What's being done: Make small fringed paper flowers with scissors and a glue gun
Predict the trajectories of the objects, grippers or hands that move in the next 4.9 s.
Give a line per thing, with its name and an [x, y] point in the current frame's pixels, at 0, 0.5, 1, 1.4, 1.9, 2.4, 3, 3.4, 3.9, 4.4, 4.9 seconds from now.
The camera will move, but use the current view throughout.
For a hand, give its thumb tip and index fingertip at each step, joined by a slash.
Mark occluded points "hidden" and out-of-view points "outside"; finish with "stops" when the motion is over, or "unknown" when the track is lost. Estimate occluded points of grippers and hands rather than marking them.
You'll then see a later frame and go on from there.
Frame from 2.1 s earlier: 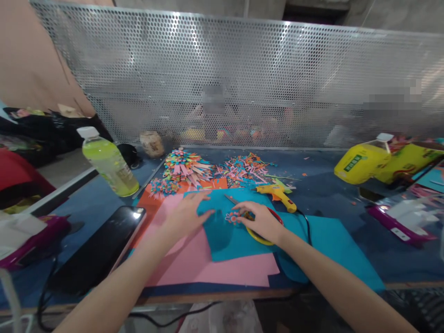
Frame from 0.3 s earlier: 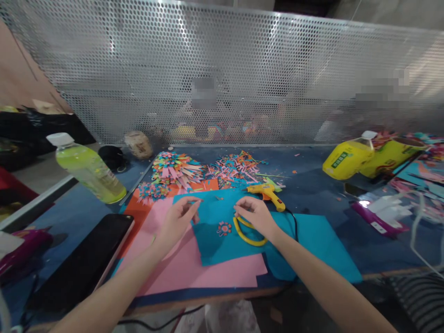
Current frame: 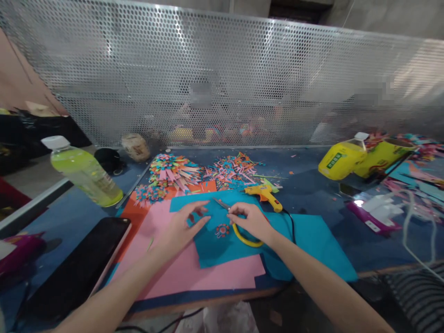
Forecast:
yellow and red scissors: [237, 218] [238, 219] [238, 214] [262, 215] [246, 220] [245, 226] [247, 225] [247, 225] [244, 218] stops
left hand: [207, 218]/[209, 204] [209, 215]/[206, 216] [209, 213]/[203, 216] [216, 204]/[211, 208] [207, 197]/[204, 202] [215, 207]/[211, 212] [213, 206]/[210, 211] [215, 207]/[212, 212] [208, 201]/[204, 208] [205, 198]/[202, 201] [205, 198]/[203, 204]
right hand: [228, 216]/[230, 218] [247, 225]/[244, 215] [246, 226]/[248, 214] [252, 217]/[260, 215] [239, 231]/[248, 222] [236, 236]/[247, 226] [239, 236]/[248, 226] [242, 235]/[251, 226] [235, 225]/[244, 215] [230, 225]/[240, 216] [231, 226]/[240, 217]

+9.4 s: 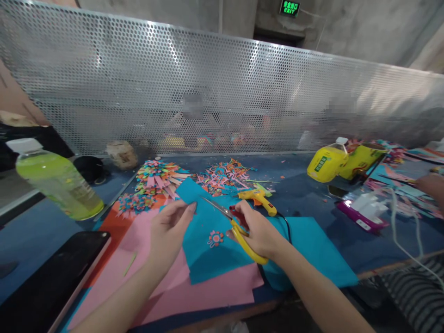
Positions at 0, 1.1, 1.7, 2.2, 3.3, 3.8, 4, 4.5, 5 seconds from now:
yellow and red scissors: [236, 222] [235, 220] [234, 220] [234, 221] [237, 215] [236, 212] [237, 212] [236, 208] [233, 217]
large teal paper sheet: [214, 235] [215, 234] [216, 236] [217, 244] stops
small teal paper strip: hidden hidden hidden hidden hidden [213, 221] [195, 219] [212, 216] [218, 215]
left hand: [195, 206]/[192, 209] [202, 207]/[199, 213] [204, 211]/[200, 219] [210, 215]/[204, 224] [197, 226]/[214, 214] [196, 225]/[209, 218] [202, 219]/[205, 211] [210, 224]/[212, 215] [210, 224]/[213, 213]
right hand: [230, 233]/[236, 219] [230, 230]/[240, 222] [230, 231]/[240, 223] [229, 228]/[239, 223] [227, 220]/[238, 214] [228, 219]/[239, 213] [229, 216]/[240, 213] [226, 219]/[235, 211] [225, 233]/[231, 217]

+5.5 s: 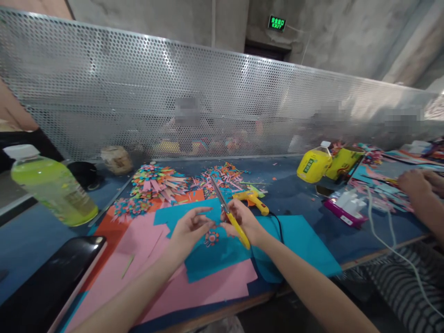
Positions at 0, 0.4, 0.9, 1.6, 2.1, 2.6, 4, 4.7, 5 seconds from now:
yellow and red scissors: [230, 214] [230, 216] [229, 221] [228, 222] [227, 222] [228, 223] [228, 224] [228, 221] [230, 217]
small teal paper strip: [216, 217] [203, 212] [194, 202] [196, 203] [193, 202] [194, 202] [195, 205] [200, 208] [198, 209]
left hand: [215, 221]/[211, 210] [202, 211]/[197, 202] [194, 206]/[187, 197] [196, 208]/[189, 199] [196, 207]/[184, 202] [196, 206]/[185, 203] [198, 209]/[188, 205] [204, 213]/[193, 208] [202, 215]/[196, 207]
right hand: [217, 228]/[228, 213] [221, 225]/[229, 216] [221, 231]/[227, 223] [220, 234]/[228, 225] [220, 233]/[228, 226] [219, 236]/[230, 226] [220, 236]/[231, 225] [220, 232]/[232, 224] [223, 222]/[236, 217]

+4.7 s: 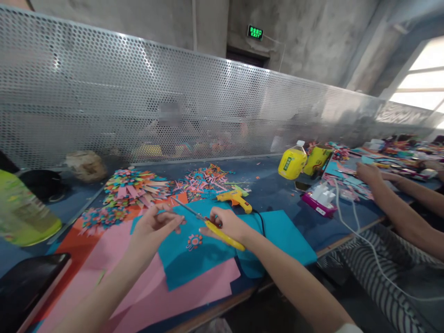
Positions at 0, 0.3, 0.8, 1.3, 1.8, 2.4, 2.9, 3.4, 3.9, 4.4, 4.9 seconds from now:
small teal paper strip: [178, 212] [176, 213] [179, 213] [181, 219] [185, 218] [191, 218] [194, 220] [169, 208] [170, 207] stops
left hand: [182, 217]/[171, 213] [180, 219]/[175, 211] [181, 218]/[181, 216] [186, 226]/[184, 217] [187, 224]/[183, 213] [192, 224]/[188, 212] [193, 221]/[188, 218] [177, 212]/[170, 212] [178, 211]/[172, 211] [179, 212]/[171, 211] [182, 214]/[173, 212]
right hand: [201, 235]/[214, 225] [205, 224]/[218, 218] [206, 223]/[220, 214] [207, 224]/[219, 213] [207, 222]/[216, 212] [199, 233]/[206, 217] [198, 234]/[207, 216] [204, 235]/[211, 221] stops

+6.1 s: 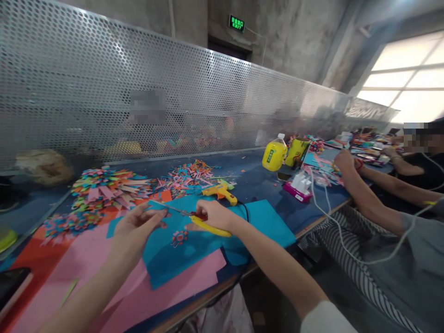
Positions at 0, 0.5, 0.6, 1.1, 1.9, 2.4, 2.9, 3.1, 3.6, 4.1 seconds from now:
yellow and red scissors: [196, 218] [194, 218] [194, 218] [194, 219] [197, 213] [200, 209] [208, 210] stops
left hand: [167, 211]/[156, 209] [167, 213]/[157, 206] [167, 213]/[157, 207] [167, 215]/[157, 210] [166, 215]/[156, 214] [163, 216]/[155, 209] [152, 221]/[155, 206] [156, 231]/[166, 212] [161, 229]/[169, 204] [174, 216]/[183, 197]
right hand: [188, 231]/[200, 217] [187, 231]/[200, 218] [187, 232]/[200, 219] [187, 233]/[200, 219] [190, 221]/[204, 213] [193, 215]/[206, 208] [204, 216]/[215, 205] [204, 218]/[215, 207] [208, 218]/[214, 208] [209, 219]/[214, 205]

